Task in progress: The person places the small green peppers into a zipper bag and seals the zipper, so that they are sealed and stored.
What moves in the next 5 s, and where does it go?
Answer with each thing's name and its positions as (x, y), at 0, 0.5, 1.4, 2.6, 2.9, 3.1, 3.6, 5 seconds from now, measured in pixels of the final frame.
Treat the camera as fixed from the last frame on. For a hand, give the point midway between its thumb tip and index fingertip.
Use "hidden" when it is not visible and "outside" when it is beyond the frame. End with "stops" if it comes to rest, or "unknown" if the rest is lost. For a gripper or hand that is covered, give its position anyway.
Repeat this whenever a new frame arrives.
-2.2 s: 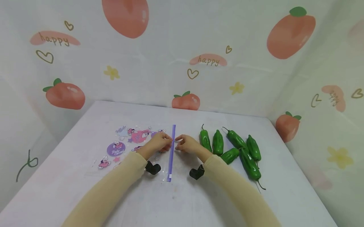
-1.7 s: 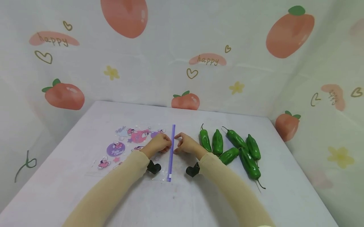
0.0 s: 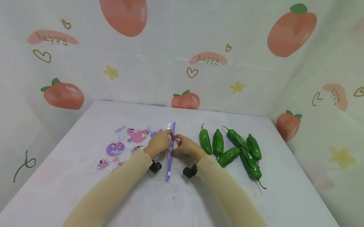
left hand: (169, 141) (164, 141) (151, 129) (161, 135) stops
right hand: (169, 146) (169, 146) (168, 146) (168, 145) (169, 143) (171, 140) (200, 124) (260, 156)

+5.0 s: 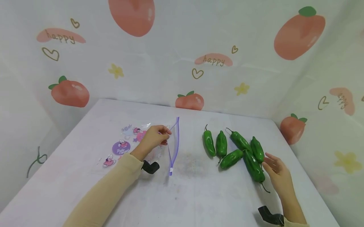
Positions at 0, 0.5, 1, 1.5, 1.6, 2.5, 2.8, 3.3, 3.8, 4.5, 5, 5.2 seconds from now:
small green pepper: (254, 166) (254, 166) (254, 167) (254, 166) (254, 166) (259, 167) (258, 159) (233, 145) (203, 143) (187, 149) (185, 147) (185, 146)
right hand: (265, 158) (261, 170) (259, 170) (257, 172) (257, 172) (264, 172) (262, 165) (239, 152) (208, 151) (192, 155) (190, 153) (190, 151)

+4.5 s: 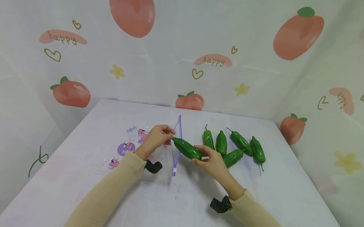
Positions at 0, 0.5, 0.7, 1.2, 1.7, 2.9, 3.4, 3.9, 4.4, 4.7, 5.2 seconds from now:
small green pepper: (187, 149) (185, 147) (185, 145) (184, 147) (180, 148) (177, 151) (175, 151) (174, 152) (175, 151) (173, 151) (169, 151)
right hand: (192, 155) (190, 152) (190, 150) (188, 147) (186, 147) (181, 151) (183, 151) (185, 151) (190, 153) (187, 153) (181, 153)

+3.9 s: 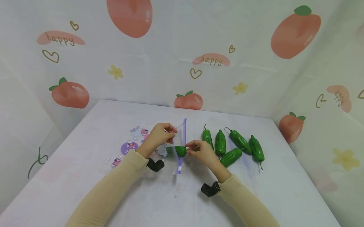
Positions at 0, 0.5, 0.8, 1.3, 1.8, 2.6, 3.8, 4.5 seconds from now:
small green pepper: (173, 151) (174, 151) (173, 151) (168, 151) (165, 151) stops
right hand: (185, 151) (189, 153) (186, 153) (181, 153) (178, 153) (189, 147) (235, 139) (232, 146)

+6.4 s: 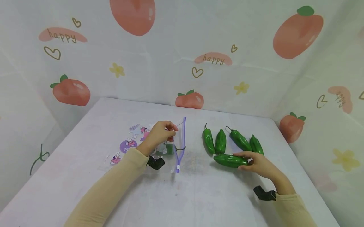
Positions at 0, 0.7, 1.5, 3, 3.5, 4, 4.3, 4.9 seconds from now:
small green pepper: (231, 161) (220, 148) (201, 143) (188, 153) (184, 153) (182, 154) (179, 154) (176, 155)
right hand: (236, 163) (224, 151) (204, 147) (191, 154) (191, 155) (188, 155) stops

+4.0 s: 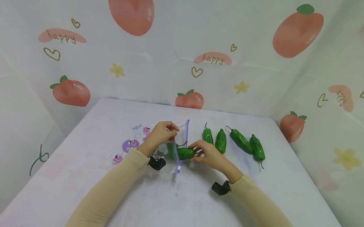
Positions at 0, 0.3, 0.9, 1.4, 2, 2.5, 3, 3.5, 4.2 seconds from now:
small green pepper: (181, 154) (179, 154) (175, 155) (174, 155) (169, 156) (167, 156) stops
right hand: (188, 155) (187, 155) (187, 154) (192, 151) (187, 155) (185, 157) (188, 150) (204, 136) (229, 130)

